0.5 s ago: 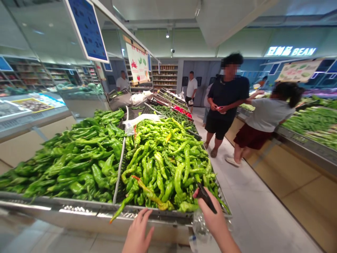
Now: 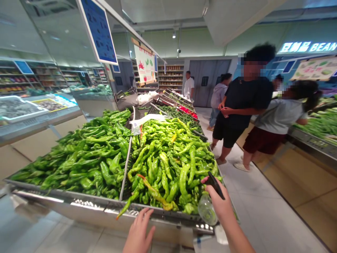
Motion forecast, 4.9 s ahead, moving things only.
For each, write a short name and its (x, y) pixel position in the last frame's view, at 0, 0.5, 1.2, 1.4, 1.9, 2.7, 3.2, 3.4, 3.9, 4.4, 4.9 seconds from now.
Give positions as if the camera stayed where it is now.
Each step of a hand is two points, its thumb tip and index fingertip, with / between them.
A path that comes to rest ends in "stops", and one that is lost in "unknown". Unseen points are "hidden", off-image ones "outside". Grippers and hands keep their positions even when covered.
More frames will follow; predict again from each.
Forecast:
clear spray bottle with black top: (210, 200) (201, 204) (210, 230) (224, 240) (237, 252) (209, 229) (174, 189) (166, 180) (152, 163) (145, 203) (162, 226)
left hand: (150, 225)/(153, 210) (150, 224)/(153, 209) (150, 224)/(154, 210) (152, 220)/(155, 207) (154, 220)/(157, 207) (150, 225)/(154, 210) (140, 229)/(144, 213) (134, 226)/(138, 211) (117, 205)/(122, 195) (122, 201)/(129, 192) (136, 213)/(143, 203)
right hand: (207, 185)/(204, 182) (196, 188)/(192, 186) (205, 216)/(201, 213) (217, 224)/(214, 222) (231, 235)/(227, 233) (204, 208)/(201, 207) (170, 177)/(168, 177) (164, 169)/(162, 168) (153, 152)/(152, 152) (148, 188)/(148, 187) (167, 207)/(168, 205)

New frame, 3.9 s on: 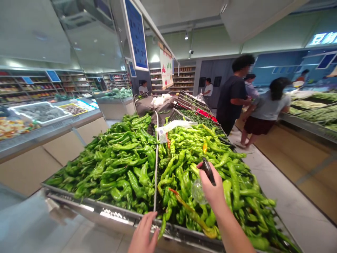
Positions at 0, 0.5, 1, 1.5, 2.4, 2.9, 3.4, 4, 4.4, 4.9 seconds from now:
clear spray bottle with black top: (202, 184) (195, 234) outside outside outside hidden hidden (269, 136) (258, 133) (248, 129)
left hand: (155, 227)/(157, 214) (160, 222)/(164, 210) (177, 239)/(182, 226) outside outside unknown
right hand: (200, 170)/(198, 169) (194, 213)/(192, 210) (223, 242)/(221, 238) outside outside unknown

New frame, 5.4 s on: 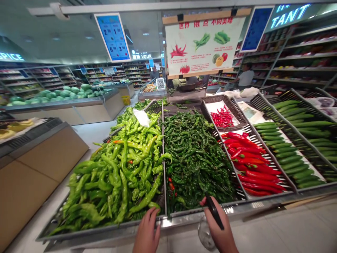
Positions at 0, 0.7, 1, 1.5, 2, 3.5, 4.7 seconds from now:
clear spray bottle with black top: (209, 223) (190, 237) (193, 231) (195, 198) (195, 195) (213, 220) (218, 241)
left hand: (156, 224)/(159, 210) (152, 229)/(155, 214) (151, 231)/(155, 216) (151, 230)/(154, 215) (150, 229)/(154, 214) (152, 232)/(156, 217) (153, 231)/(157, 216)
right hand: (203, 206)/(200, 204) (185, 221)/(182, 217) (187, 213)/(185, 211) (192, 185)/(190, 180) (194, 182)/(191, 177) (211, 204)/(209, 197) (216, 222)/(213, 216)

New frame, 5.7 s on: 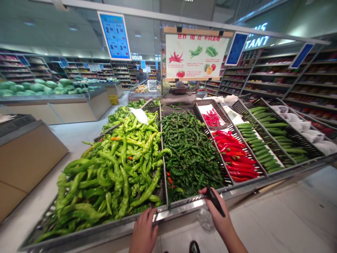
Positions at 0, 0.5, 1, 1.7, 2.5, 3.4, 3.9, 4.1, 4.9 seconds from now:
clear spray bottle with black top: (209, 211) (203, 214) (204, 214) (198, 216) (200, 219) (201, 218) (201, 217) (201, 219) (200, 215)
right hand: (205, 196)/(202, 192) (199, 200)/(196, 196) (201, 198)/(199, 194) (193, 204)/(189, 198) (196, 203)/(193, 200) (198, 203)/(196, 199) (199, 204)/(195, 198) (198, 204)/(195, 198) (196, 201)/(194, 193)

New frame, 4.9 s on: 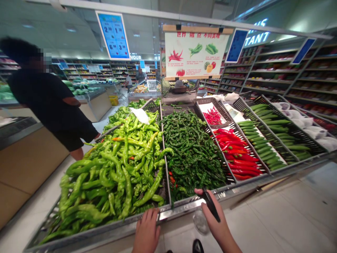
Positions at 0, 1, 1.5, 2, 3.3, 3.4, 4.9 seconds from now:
right hand: (199, 200)/(197, 192) (197, 200)/(197, 187) (201, 202)/(200, 190) (202, 199)/(202, 186) (202, 200)/(201, 186) (202, 200)/(201, 188) (202, 199)/(199, 195)

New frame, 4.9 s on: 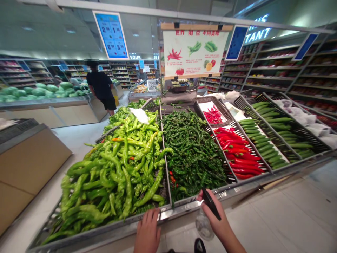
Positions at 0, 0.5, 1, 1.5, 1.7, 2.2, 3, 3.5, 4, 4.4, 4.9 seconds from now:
clear spray bottle with black top: (206, 214) (213, 208) (205, 217) (213, 219) (226, 215) (290, 212) (320, 215) (304, 205) (304, 198) (307, 190) (312, 178)
left hand: (154, 230)/(159, 210) (155, 228)/(159, 210) (154, 229)/(159, 210) (159, 225)/(162, 207) (169, 222)/(174, 207) (205, 217)/(206, 202) (226, 222)/(221, 208) (228, 199)/(227, 190) (235, 196)/(234, 189) (237, 192)/(232, 183) (238, 198)/(230, 185)
right hand: (202, 199)/(199, 195) (210, 193)/(208, 189) (199, 204)/(195, 198) (209, 200)/(204, 193) (226, 196)/(217, 190) (283, 199)/(272, 190) (307, 200)/(294, 195) (294, 197)/(287, 197) (296, 187)/(288, 187) (298, 180)/(287, 177) (303, 168)/(292, 169)

